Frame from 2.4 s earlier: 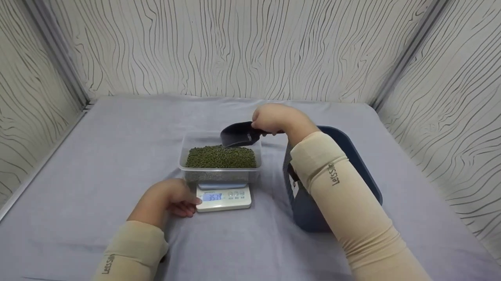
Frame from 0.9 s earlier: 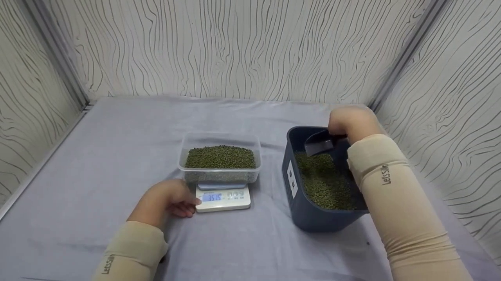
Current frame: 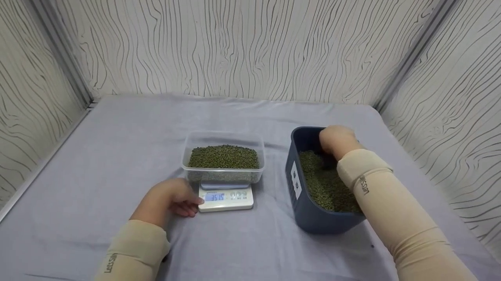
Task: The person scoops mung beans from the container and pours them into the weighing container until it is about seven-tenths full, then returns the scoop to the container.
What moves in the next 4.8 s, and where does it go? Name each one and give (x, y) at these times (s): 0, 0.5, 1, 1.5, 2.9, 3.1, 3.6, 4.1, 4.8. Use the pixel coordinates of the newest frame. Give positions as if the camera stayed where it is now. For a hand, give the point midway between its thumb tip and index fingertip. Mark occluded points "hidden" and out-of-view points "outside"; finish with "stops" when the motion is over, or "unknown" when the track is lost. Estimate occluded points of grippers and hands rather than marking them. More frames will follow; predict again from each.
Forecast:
black plastic scoop: (326, 158) (323, 164) (319, 169) (315, 172) (321, 165) (322, 164) (324, 158) (328, 150) (332, 146)

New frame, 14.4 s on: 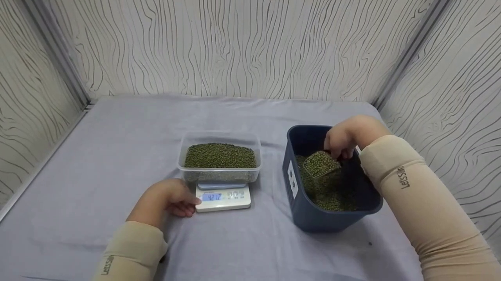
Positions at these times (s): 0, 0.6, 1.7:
black plastic scoop: (323, 163) (325, 153) (331, 143)
right hand: (341, 164) (346, 152) (350, 150)

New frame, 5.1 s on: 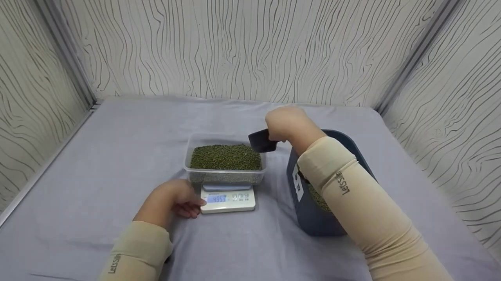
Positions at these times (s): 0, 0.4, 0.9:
black plastic scoop: (263, 140) (263, 142) (281, 139)
right hand: (282, 142) (282, 147) (301, 142)

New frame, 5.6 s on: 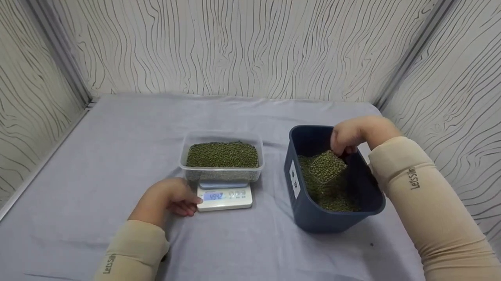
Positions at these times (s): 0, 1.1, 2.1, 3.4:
black plastic scoop: (330, 165) (335, 146) (336, 144) (323, 138)
right hand: (348, 158) (355, 148) (356, 149) (344, 141)

